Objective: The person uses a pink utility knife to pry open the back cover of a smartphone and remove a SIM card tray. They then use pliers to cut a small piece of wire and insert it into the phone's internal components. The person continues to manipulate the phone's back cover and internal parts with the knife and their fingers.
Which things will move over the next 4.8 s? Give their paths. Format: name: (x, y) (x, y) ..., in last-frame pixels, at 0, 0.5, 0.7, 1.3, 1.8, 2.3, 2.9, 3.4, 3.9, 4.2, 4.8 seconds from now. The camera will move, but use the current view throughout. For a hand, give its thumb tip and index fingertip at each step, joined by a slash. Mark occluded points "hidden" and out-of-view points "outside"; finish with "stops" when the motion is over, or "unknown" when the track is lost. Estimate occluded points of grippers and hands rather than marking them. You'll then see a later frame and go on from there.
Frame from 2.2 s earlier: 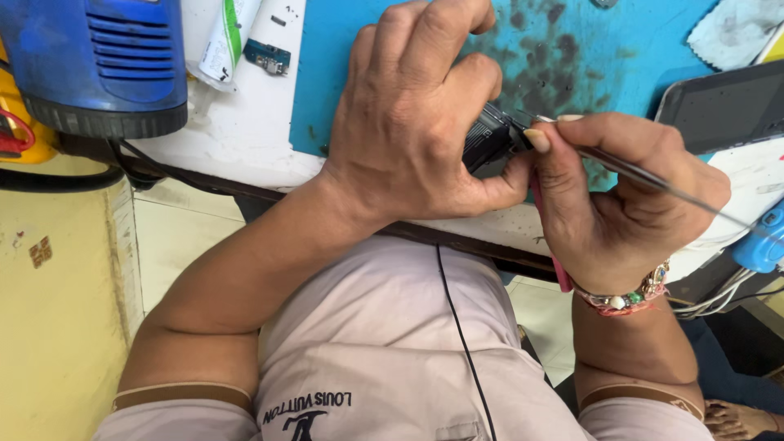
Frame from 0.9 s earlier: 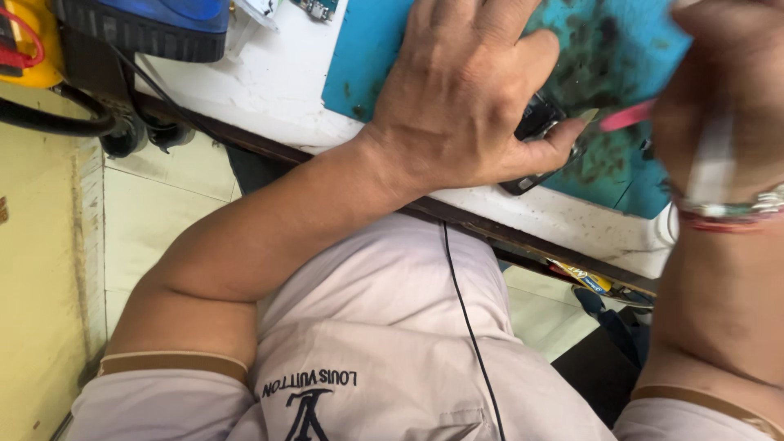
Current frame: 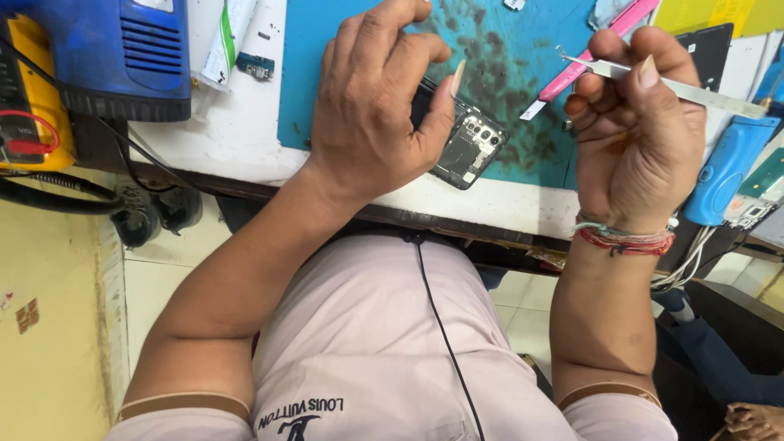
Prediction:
black smartphone with exposed battery: (451, 132) (464, 144) (464, 144) (426, 128) (424, 146) (401, 99) (414, 95) (429, 99) (428, 100) (430, 102) (423, 101)
metal tweezers: (668, 86) (627, 101) (653, 98) (491, 162) (489, 184) (621, 233) (576, 208) (587, 199) (588, 151) (572, 139) (580, 147)
tiny metal phone part: (560, 50) hidden hidden hidden hidden (449, 0) (449, 0) hidden hidden hidden hidden
left hand: (451, 83)/(436, 59) (485, 86)/(504, 64) (442, 38)/(462, 30) (382, 42)/(363, 45) (372, 189)/(369, 126) (379, 73)/(416, 104) (396, 87)/(426, 78) (428, 99)/(433, 92) (446, 119)/(432, 99) (449, 114)/(436, 95) (447, 115)/(430, 100)
right hand: (650, 76)/(642, 61) (605, 85)/(595, 71) (623, 81)/(615, 69) (472, 190)/(515, 127) (430, 200)/(500, 178) (659, 233)/(571, 213) (539, 191)/(548, 168) (556, 182)/(558, 164) (568, 144)/(552, 130) (569, 134)/(545, 129) (568, 141)/(548, 129)

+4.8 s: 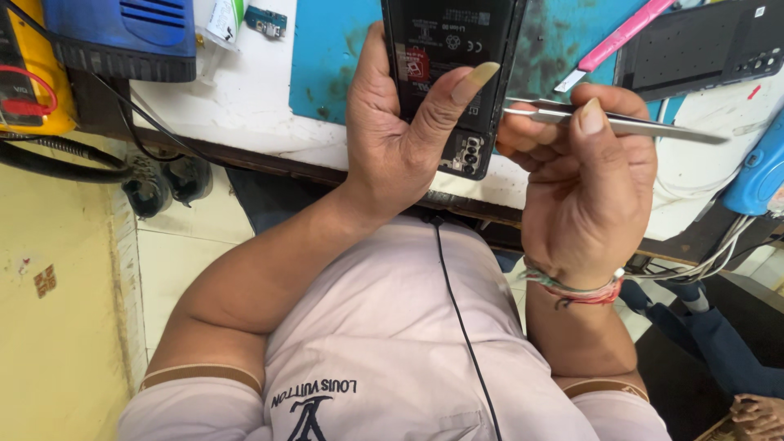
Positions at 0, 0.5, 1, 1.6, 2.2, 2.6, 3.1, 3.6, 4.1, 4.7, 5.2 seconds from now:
black smartphone with exposed battery: (450, 59) (452, 61) (456, 60) (457, 63) (452, 65) (450, 64) (443, 52) (432, 33) (413, 23) (415, 31) (415, 34)
metal tweezers: (615, 123) (602, 146) (606, 134) (603, 136) (587, 112) (596, 109) (692, 42) (677, 28) (660, 14) stops
pink utility knife: (619, 38) (619, 38) (619, 38) (619, 38) (619, 38) (619, 38) (619, 38) (630, 13) (670, 69) (587, 122) (580, 124)
left hand: (471, 82)/(453, 66) (472, 78)/(456, 63) (469, 74)/(460, 57) (471, 71)/(461, 59) (463, 54)/(466, 57) (455, 49)/(465, 60) (450, 47)/(462, 44) (449, 39)/(444, 25) (437, 37)/(428, 12) (444, 43)/(429, 13) (443, 49)/(429, 18)
right hand: (602, 115)/(579, 103) (597, 136)/(577, 117) (599, 131)/(578, 109) (597, 130)/(576, 110) (591, 109)/(565, 102) (602, 101)/(568, 88) (660, 55)/(662, 92) (635, 26)/(632, 46) (615, 65)/(607, 33) (524, 86)/(543, 49) (521, 84)/(538, 53)

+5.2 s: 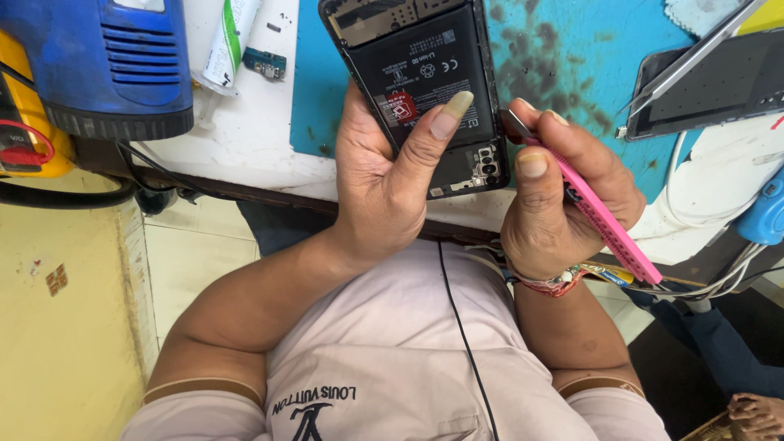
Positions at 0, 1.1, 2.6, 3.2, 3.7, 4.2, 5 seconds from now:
black smartphone with exposed battery: (416, 86) (427, 83) (387, 85) (367, 41) stops
pink utility knife: (590, 206) (618, 171) (764, 128) (489, 101) (702, 62) (706, 120) (617, 89)
left hand: (446, 115)/(430, 82) (450, 119)/(436, 87) (388, 145)/(322, 56) (426, 162)/(400, 118) (449, 156)/(447, 109) (466, 110)/(470, 68) (447, 96)/(469, 48)
right hand: (531, 152)/(551, 119) (579, 139)/(557, 120) (607, 124)/(626, 125) (536, 85)/(518, 65) (637, 39)/(638, 39) (660, 99)/(618, 114) (543, 81)/(550, 63)

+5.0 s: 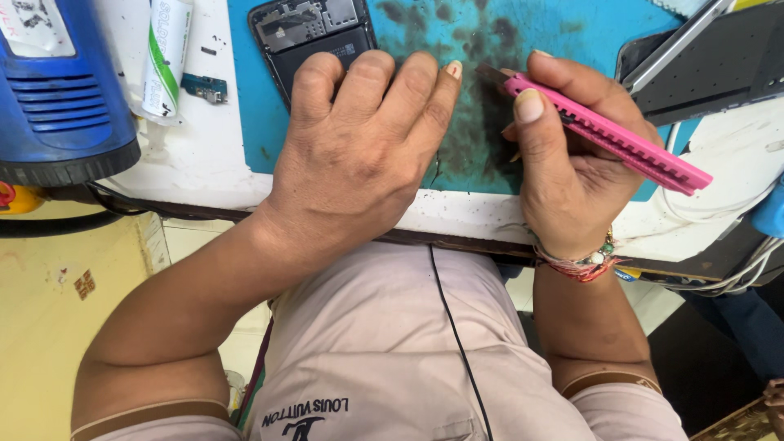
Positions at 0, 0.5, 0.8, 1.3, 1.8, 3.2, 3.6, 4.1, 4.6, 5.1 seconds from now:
pink utility knife: (603, 132) (587, 133) (583, 133) (585, 132) (574, 143) (567, 147) (590, 145) (670, 175) (609, 115) (519, 131)
left hand: (418, 119)/(439, 64) (424, 121)/(437, 59) (434, 116)/(437, 54) (434, 115)/(439, 51) (431, 117)/(436, 53) (428, 120)/(431, 49) (422, 128)/(435, 54) (382, 177)/(341, 179) (345, 232)/(314, 211) (365, 236)/(309, 193)
right hand: (530, 94)/(540, 70) (511, 88)/(521, 67) (510, 88)/(518, 68) (514, 86)/(521, 69) (499, 85)/(514, 73) (491, 82)/(504, 71) (509, 76)/(521, 73) (618, 128)/(595, 115) (531, 131)/(567, 108) (488, 163)/(482, 143)

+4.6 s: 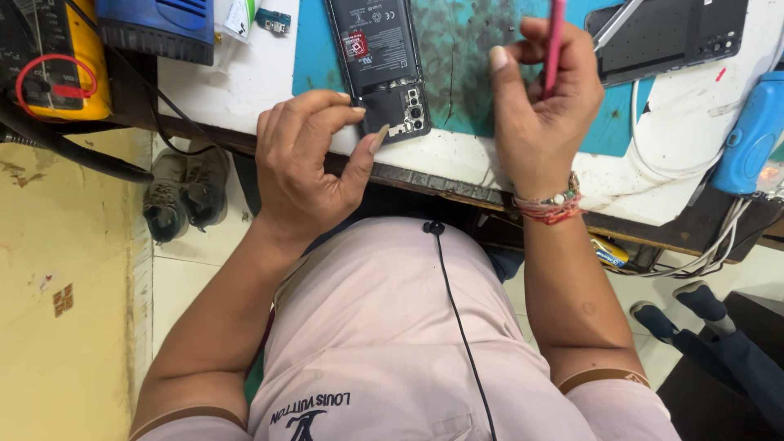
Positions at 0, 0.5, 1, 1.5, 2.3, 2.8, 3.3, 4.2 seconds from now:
black smartphone with exposed battery: (375, 44) (375, 44) (375, 44) (345, 52) (483, 183) (544, 353) (314, 158) (376, 157)
pink utility knife: (555, 43) (497, 67) (486, 93) (483, 119) (614, 250) (566, 140) (519, 34) outside
left hand: (377, 135)/(355, 114) (390, 150)/(352, 103) (395, 155)/(360, 105) (316, 129)/(311, 91) (401, 184)/(408, 166) (391, 386)/(413, 379) (280, 137)/(294, 123) (357, 125)/(363, 89)
right hand: (507, 51)/(528, 29) (481, 85)/(475, 67) (438, 131)/(444, 87) (424, 131)/(438, 99) (525, 210)/(553, 185) (633, 384)/(640, 350) (525, 68)/(516, 48) outside

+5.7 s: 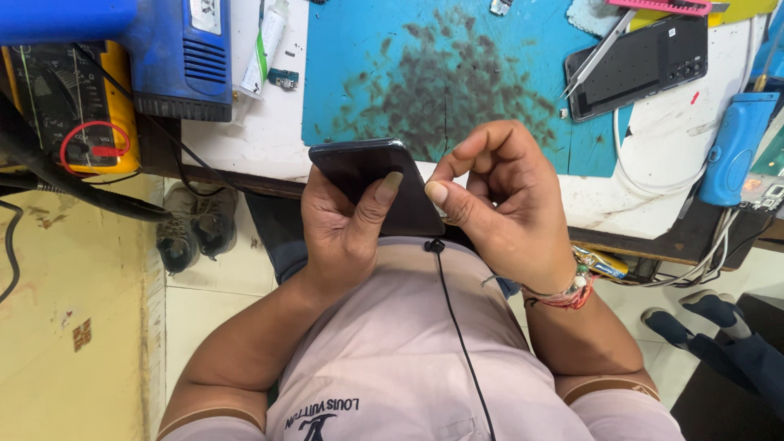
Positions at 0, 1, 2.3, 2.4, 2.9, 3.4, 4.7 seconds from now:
black smartphone with exposed battery: (377, 187) (384, 191) (390, 186) stops
left hand: (392, 185)/(380, 163) (387, 182)/(378, 158) (382, 165)/(381, 133) (384, 167)/(381, 135) (389, 169)/(386, 140) (395, 171)/(391, 147) (392, 169)/(389, 139)
right hand: (437, 190)/(462, 156) (443, 190)/(447, 176) (480, 171)/(470, 164) (474, 177)/(466, 168) (460, 197)/(467, 181) (452, 202)/(456, 183) (432, 215)/(446, 184)

